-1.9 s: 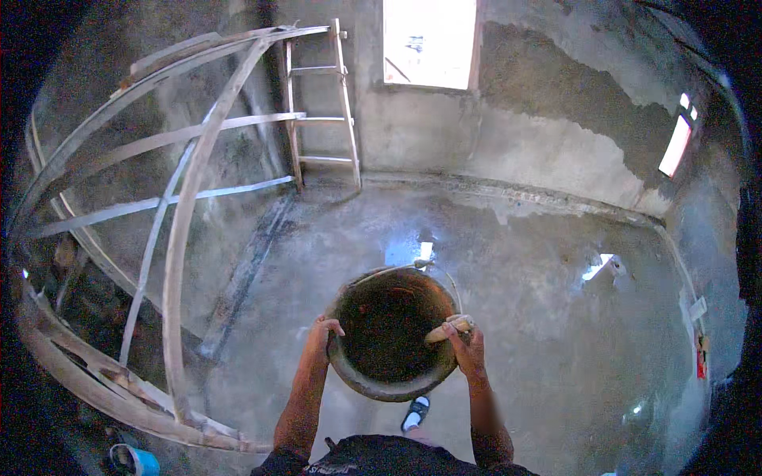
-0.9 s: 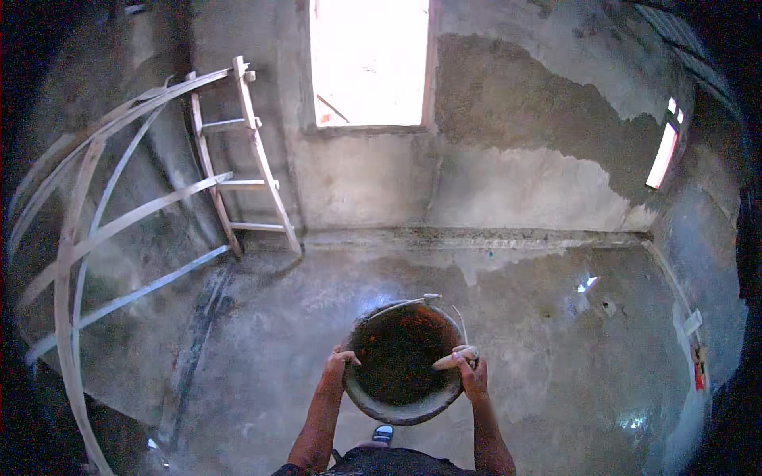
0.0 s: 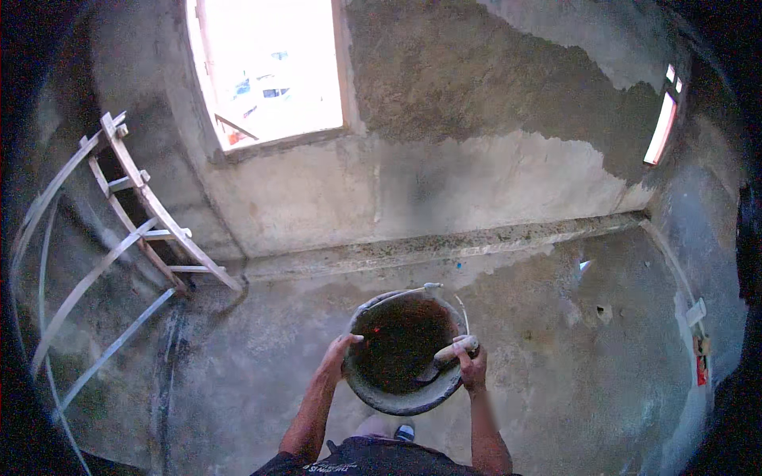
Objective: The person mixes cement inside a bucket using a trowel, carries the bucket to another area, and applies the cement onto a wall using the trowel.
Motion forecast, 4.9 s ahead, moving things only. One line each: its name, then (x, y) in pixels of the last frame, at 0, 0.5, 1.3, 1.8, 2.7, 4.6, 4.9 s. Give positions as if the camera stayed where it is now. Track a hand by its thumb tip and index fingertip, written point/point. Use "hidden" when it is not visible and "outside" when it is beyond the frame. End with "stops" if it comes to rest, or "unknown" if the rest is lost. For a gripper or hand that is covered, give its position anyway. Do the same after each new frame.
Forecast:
black cement bucket: (405, 352) (430, 274) (462, 211) (488, 185) (487, 150) (529, 137) (526, 136)
wooden-handled trowel: (438, 362) (459, 282) (483, 217) (508, 189) (504, 155) (536, 138) (533, 136)
left hand: (360, 340)/(364, 337) (398, 262)/(400, 261) (434, 199)/(434, 202) (455, 175)/(459, 181) (465, 140)/(459, 140) (523, 108)/(522, 112) (520, 104)/(520, 110)
right hand: (457, 346)/(457, 346) (477, 272)/(477, 269) (495, 212)/(494, 210) (517, 182)/(515, 184) (512, 147)/(513, 150) (539, 131)/(537, 131) (536, 130)/(534, 130)

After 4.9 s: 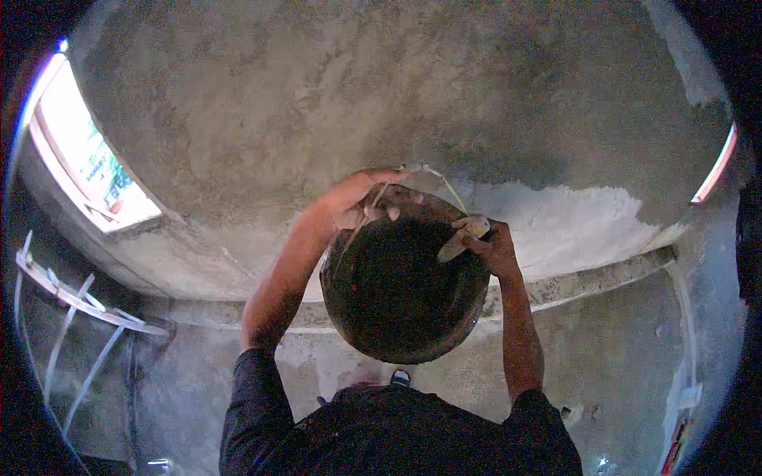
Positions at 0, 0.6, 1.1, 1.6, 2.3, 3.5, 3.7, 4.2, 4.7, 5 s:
black cement bucket: (405, 274) (369, 258) (336, 242) (309, 242) (367, 246) (452, 251) (439, 251) (425, 240) (432, 246) (437, 247)
wooden-handled trowel: (448, 252) (414, 231) (383, 237) (386, 251) (390, 268) (445, 277) (428, 277) (443, 256) (490, 237) (515, 232)
left hand: (404, 168)/(415, 178) (357, 147)/(367, 161) (317, 148)/(305, 167) (316, 187)/(316, 211) (367, 198)/(367, 204) (475, 210)/(459, 208) (456, 205)/(441, 204) (426, 195)/(417, 201) (416, 197)/(407, 215) (410, 201)/(404, 222)
right hand: (461, 234)/(459, 230) (425, 227)/(426, 214) (395, 245)/(389, 226) (361, 261)/(364, 257) (404, 260)/(404, 251) (455, 286)/(448, 272) (450, 278)/(445, 263) (484, 263)/(477, 250) (502, 266)/(496, 261) (514, 256)/(512, 253)

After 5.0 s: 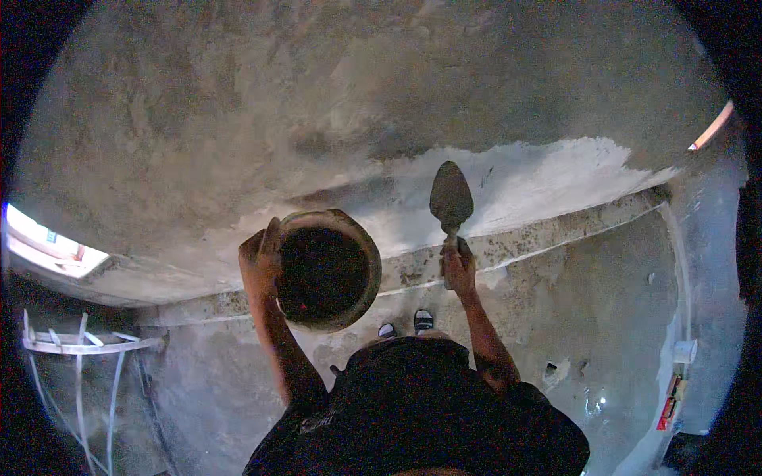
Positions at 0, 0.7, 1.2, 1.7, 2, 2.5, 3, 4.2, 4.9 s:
black cement bucket: (321, 270) (310, 269) (291, 260) (299, 250) (311, 254) (311, 256) (300, 264) (305, 271) (324, 256)
wooden-handled trowel: (451, 211) (405, 185) (416, 178) (425, 173) (402, 210) (389, 221) hidden (328, 270) (453, 205)
left hand: (275, 224)/(279, 245) (243, 236)/(252, 247) (242, 227)/(245, 237) (251, 212)/(248, 230) (257, 217)/(262, 224) (268, 205)/(273, 228) (277, 212)/(276, 217) (280, 214)/(273, 232) (282, 211)/(273, 230)
right hand: (449, 244)/(448, 237) (392, 209)/(400, 206) (404, 201)/(410, 197) (416, 204)/(412, 201) (404, 244)/(411, 230) (434, 222)/(430, 201) (313, 239)/(316, 236) (363, 262)/(355, 246) (455, 234)/(450, 231)

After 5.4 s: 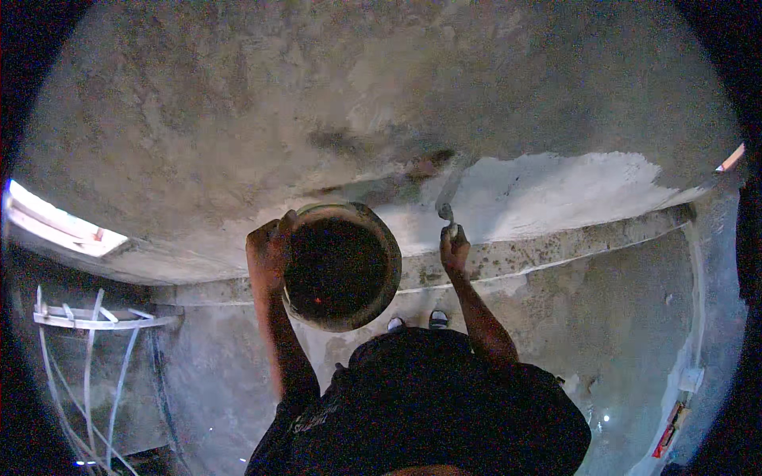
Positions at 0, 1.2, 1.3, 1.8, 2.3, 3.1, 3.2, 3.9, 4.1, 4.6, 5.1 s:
wooden-handled trowel: (449, 198) (433, 196) (452, 189) (455, 201) (432, 195) (451, 177) (433, 185) (457, 201) (467, 191) (450, 189) (465, 215)
left hand: (291, 215)/(284, 241) (281, 217)/(280, 232) (283, 216)/(283, 231) (289, 211)/(286, 224) (286, 215)/(287, 232) (286, 222)/(287, 239) (287, 222)/(286, 238) (290, 220)/(291, 238) stops
right hand: (444, 229)/(450, 224) (424, 222)/(435, 213) (437, 215)/(448, 209) (445, 227)/(458, 220) (427, 221)/(436, 215) (436, 205)/(448, 197) (427, 211)/(435, 202) (453, 227)/(464, 223) (457, 222)/(466, 215) (445, 220)/(454, 214) (463, 246)/(470, 238)

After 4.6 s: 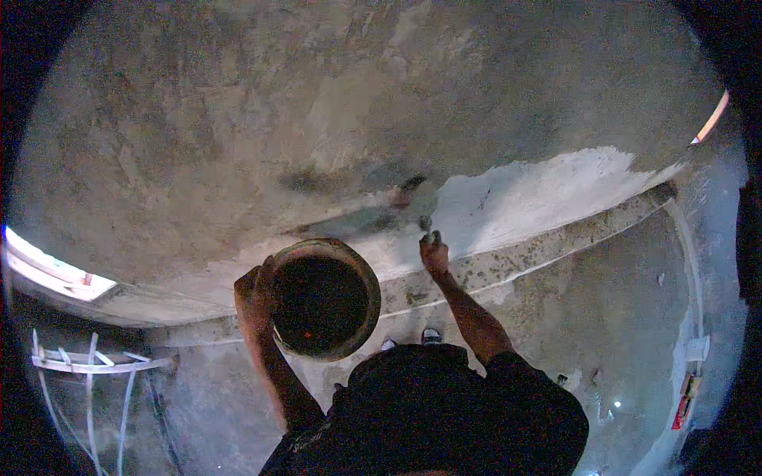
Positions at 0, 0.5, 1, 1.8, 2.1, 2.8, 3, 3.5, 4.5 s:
black cement bucket: (323, 299) (322, 300) (306, 306) (274, 323) (270, 326) (297, 308) (313, 300) (335, 302) (327, 305)
wooden-handled trowel: (424, 209) (442, 234) (379, 258) (345, 305) (336, 317) (335, 307) (375, 283) (441, 236) (426, 227)
left hand: (270, 260)/(274, 279) (268, 264)/(273, 276) (260, 262)/(264, 282) (258, 273)/(253, 281) (254, 273)/(250, 279) (268, 263)/(267, 270) (270, 255)/(274, 266) (284, 258)/(281, 277) (275, 272)/(271, 284)
right hand: (422, 241)/(431, 234) (444, 264)/(450, 255) (424, 264)/(428, 244) (320, 301)/(325, 296) (335, 315)/(330, 304) (378, 304)/(374, 288) (417, 292)/(408, 282) (454, 264)/(450, 262) (424, 249)/(432, 240)

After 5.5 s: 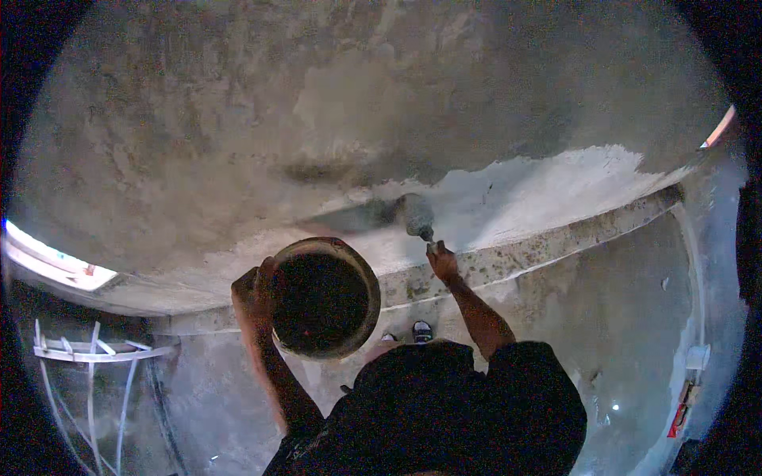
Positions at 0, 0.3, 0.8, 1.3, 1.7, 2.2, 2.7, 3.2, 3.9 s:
black cement bucket: (323, 297) (325, 296) (330, 292) (331, 294) (331, 292) (333, 294) (328, 298) (303, 302) (264, 314)
wooden-handled trowel: (420, 223) (430, 192) (436, 198) (444, 209) (393, 219) (432, 216) (426, 199) (417, 229) hidden
left hand: (270, 262)/(271, 278) (272, 262)/(271, 277) (278, 259)/(276, 279) (276, 256)/(277, 280) (277, 259)/(274, 279) (281, 259)/(277, 282) (276, 267)/(273, 286) (262, 267)/(266, 269) (241, 273)/(244, 272)
right hand: (427, 246)/(433, 236) (422, 222)/(428, 216) (432, 225)/(441, 219) (441, 237)/(441, 231) (405, 245)/(409, 240) (440, 241)/(447, 232) (430, 230)/(436, 225) (434, 267)/(441, 258) (304, 289)/(308, 287)

